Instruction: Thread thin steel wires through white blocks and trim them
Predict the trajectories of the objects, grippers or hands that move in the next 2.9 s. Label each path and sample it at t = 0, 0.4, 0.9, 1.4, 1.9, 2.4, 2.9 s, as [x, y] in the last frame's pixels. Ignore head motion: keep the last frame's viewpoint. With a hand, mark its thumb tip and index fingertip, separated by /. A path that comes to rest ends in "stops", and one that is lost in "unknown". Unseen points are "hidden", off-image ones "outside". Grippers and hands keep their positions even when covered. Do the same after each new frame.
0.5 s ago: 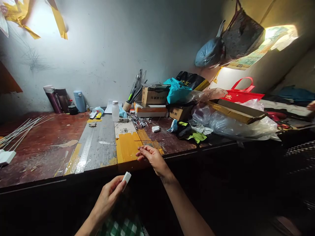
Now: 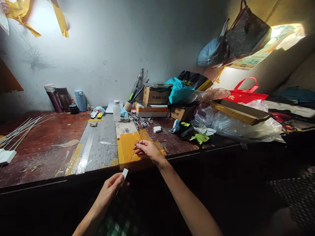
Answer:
small white rectangular block: [124, 175] [125, 174] [120, 176] [75, 189] [73, 189] [73, 186] [74, 182]
thin steel wire: [130, 161] [130, 160] [129, 156] [81, 163] [81, 163] [79, 166] [77, 171]
left hand: [124, 175]/[128, 177] [124, 174]/[129, 174] [120, 176]/[125, 174] [75, 185]/[79, 195] [75, 185]/[77, 199] [75, 182]/[78, 192] [74, 180]/[80, 177]
right hand: [134, 143]/[136, 147] [134, 143]/[137, 145] [128, 146]/[133, 149] [99, 160]/[95, 160] [86, 160]/[81, 156] [84, 163]/[79, 163] [89, 157]/[83, 148]

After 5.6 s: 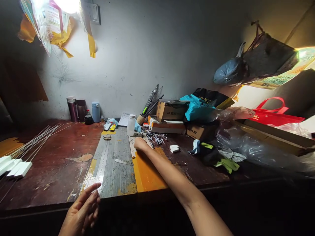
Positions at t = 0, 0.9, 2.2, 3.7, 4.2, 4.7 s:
thin steel wire: hidden [111, 222] [116, 217] hidden [167, 235] [171, 215]
left hand: [99, 190]/[99, 183] [118, 203]/[120, 196] [120, 205]/[121, 197] [124, 200]/[126, 205] outside outside

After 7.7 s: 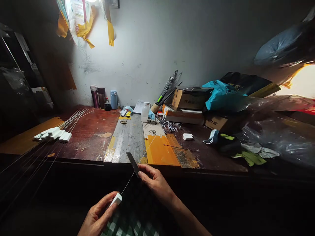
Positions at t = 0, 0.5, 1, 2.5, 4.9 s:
small white rectangular block: [115, 201] [117, 201] [118, 200] [118, 196] outside
thin steel wire: [133, 175] [138, 172] [143, 169] [138, 168] hidden
flat dark metal strip: [133, 164] [138, 164] [132, 176] [119, 184] hidden
right hand: [139, 173]/[135, 170] [144, 172]/[140, 171] [142, 184]/[137, 183] [132, 196]/[125, 195] unknown

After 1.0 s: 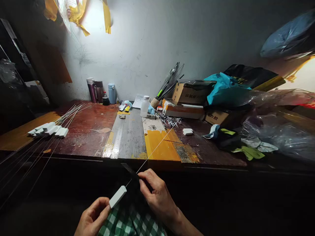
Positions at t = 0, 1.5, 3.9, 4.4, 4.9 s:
small white rectangular block: [118, 196] [117, 192] outside [133, 177] [109, 170]
thin steel wire: [143, 165] [138, 164] hidden hidden [119, 144]
flat dark metal strip: [131, 172] [118, 181] hidden hidden hidden
left hand: [112, 203]/[113, 205] [112, 203]/[113, 200] [172, 229]/[172, 223] [133, 180]/[135, 171] [111, 168]/[111, 171]
right hand: [142, 180]/[137, 179] [131, 191]/[124, 191] unknown

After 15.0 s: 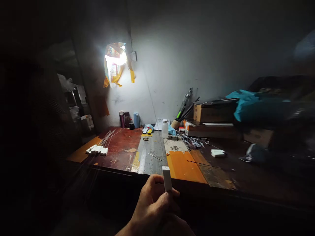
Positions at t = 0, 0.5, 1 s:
small white rectangular block: [167, 180] [181, 211] [209, 223]
thin steel wire: [157, 128] [170, 187] [197, 193]
left hand: [174, 191]/[170, 186] [183, 206]/[183, 202] [212, 218]/[213, 218]

